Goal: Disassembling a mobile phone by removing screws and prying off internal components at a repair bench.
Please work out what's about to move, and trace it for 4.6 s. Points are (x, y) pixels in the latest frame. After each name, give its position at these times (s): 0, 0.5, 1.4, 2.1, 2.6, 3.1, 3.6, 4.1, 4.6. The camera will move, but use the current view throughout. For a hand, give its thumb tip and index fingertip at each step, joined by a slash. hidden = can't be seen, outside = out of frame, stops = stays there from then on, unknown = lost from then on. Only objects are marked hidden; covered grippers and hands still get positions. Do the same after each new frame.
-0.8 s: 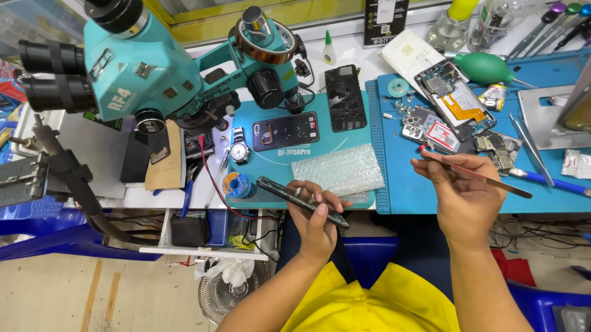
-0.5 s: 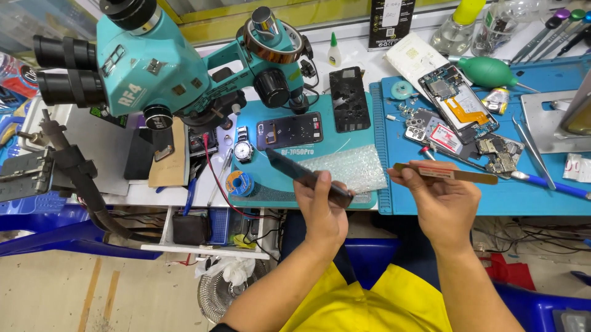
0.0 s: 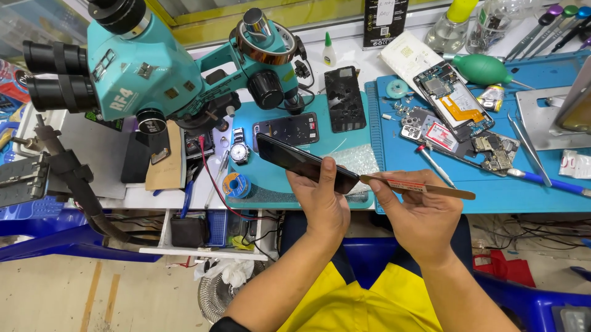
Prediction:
black smartphone: (307, 163) (305, 164) (307, 159) (308, 156) (310, 159) (305, 171) (307, 164) (305, 169) (319, 137)
flat metal pry tool with red and white label: (417, 187) (418, 191) (420, 204) (385, 212) (387, 226) (388, 208) (369, 214) (367, 211) (468, 216)
left hand: (329, 155)/(304, 154) (334, 160)/(292, 148) (351, 153)/(293, 141) (356, 151)/(297, 139) (328, 158)/(297, 145) (348, 166)/(301, 159) (333, 158)/(296, 150) (344, 166)/(297, 157) (340, 159)/(301, 121)
right hand: (373, 184)/(388, 177) (373, 182)/(387, 179) (370, 175)/(390, 186) (371, 171)/(373, 180) (372, 194)/(372, 193) (369, 175)/(374, 182) (369, 183)/(362, 185) (368, 177)/(365, 179) (421, 184)/(442, 185)

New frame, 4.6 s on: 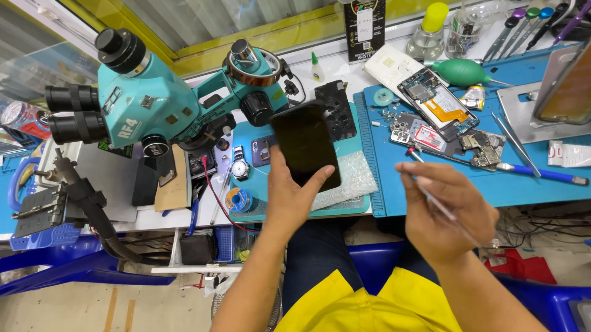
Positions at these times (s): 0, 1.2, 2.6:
black smartphone: (306, 147) (342, 166) (339, 165)
flat metal pry tool with red and white label: (441, 207) (386, 147) (392, 157)
left hand: (326, 166)/(289, 134) (363, 173)/(335, 162) (359, 171)/(330, 160)
right hand: (398, 181)/(415, 181) (348, 154)/(357, 150) (353, 158)/(363, 157)

